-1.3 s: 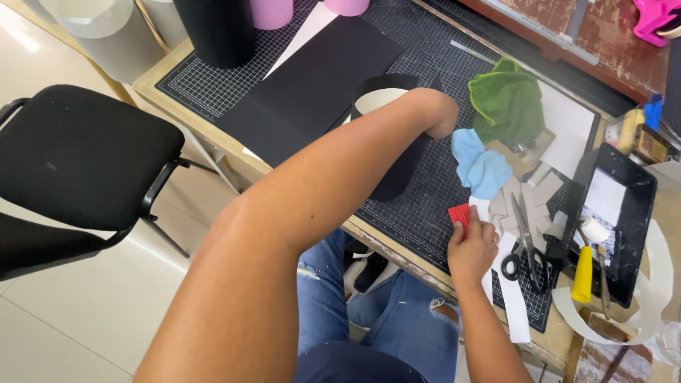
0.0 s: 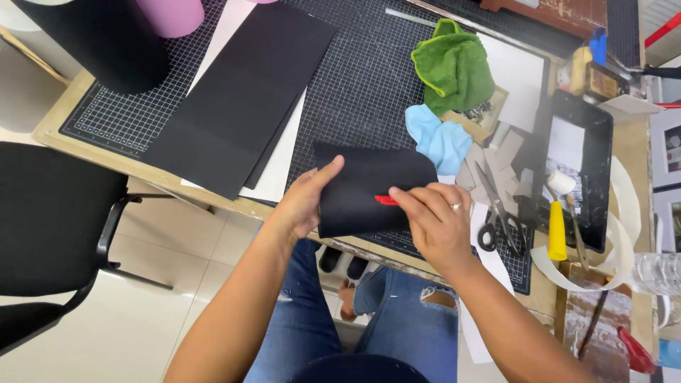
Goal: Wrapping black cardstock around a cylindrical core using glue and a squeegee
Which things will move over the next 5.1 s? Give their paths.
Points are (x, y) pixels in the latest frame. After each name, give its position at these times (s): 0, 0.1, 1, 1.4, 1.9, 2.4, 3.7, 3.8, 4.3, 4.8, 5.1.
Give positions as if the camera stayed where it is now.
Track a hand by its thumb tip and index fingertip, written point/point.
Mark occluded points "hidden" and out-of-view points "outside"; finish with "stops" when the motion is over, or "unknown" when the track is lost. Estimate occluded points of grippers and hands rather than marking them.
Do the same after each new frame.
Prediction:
cylinder wrapped in black cardstock: (372, 189) (373, 186) (371, 182) (371, 179) (371, 180) (370, 183) (370, 184) (371, 182) (374, 193) (387, 191) (384, 194)
red plastic squeegee: (389, 200) (390, 191) (369, 184) (365, 202) (367, 193) (373, 192) (430, 151) (437, 165) (464, 170) (461, 205) (408, 215)
left hand: (347, 158)/(349, 168) (362, 205)/(355, 179) (361, 221)/(355, 200) (361, 219)/(353, 197) (361, 220)/(352, 201) (361, 223)/(354, 205) (357, 224)/(353, 206) (359, 221)/(355, 204) (350, 249)/(352, 236) (359, 226)/(359, 208) (364, 234)/(361, 210)
right hand: (407, 204)/(392, 192) (407, 192)/(394, 180) (387, 185)/(372, 177) (381, 204)/(366, 195) (384, 194)/(369, 187) (390, 195)/(376, 186) (430, 156)/(437, 133) (437, 171)/(442, 150) (460, 174)/(468, 153) (457, 209)/(466, 193) (426, 226)/(417, 211)

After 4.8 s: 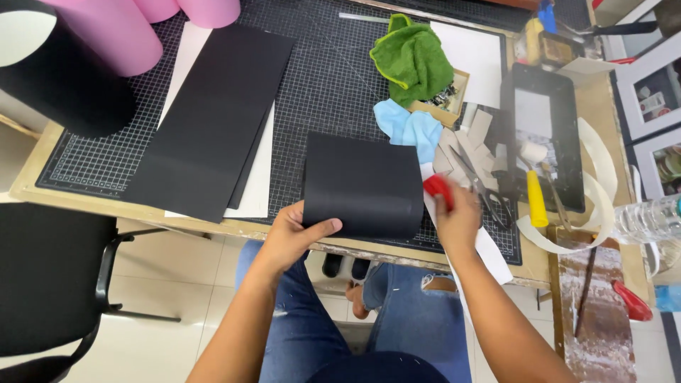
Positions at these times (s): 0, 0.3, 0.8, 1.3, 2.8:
red plastic squeegee: (438, 189) (384, 207) (358, 209) (341, 224) (369, 210)
left hand: (340, 226)/(338, 208) (347, 233)/(341, 211) (347, 234)/(341, 219) (349, 241)/(344, 226) (362, 241)/(358, 228)
right hand: (436, 193)/(441, 177) (403, 215)/(392, 202) (378, 213)/(361, 203) (361, 222)/(343, 216) (383, 222)/(376, 202)

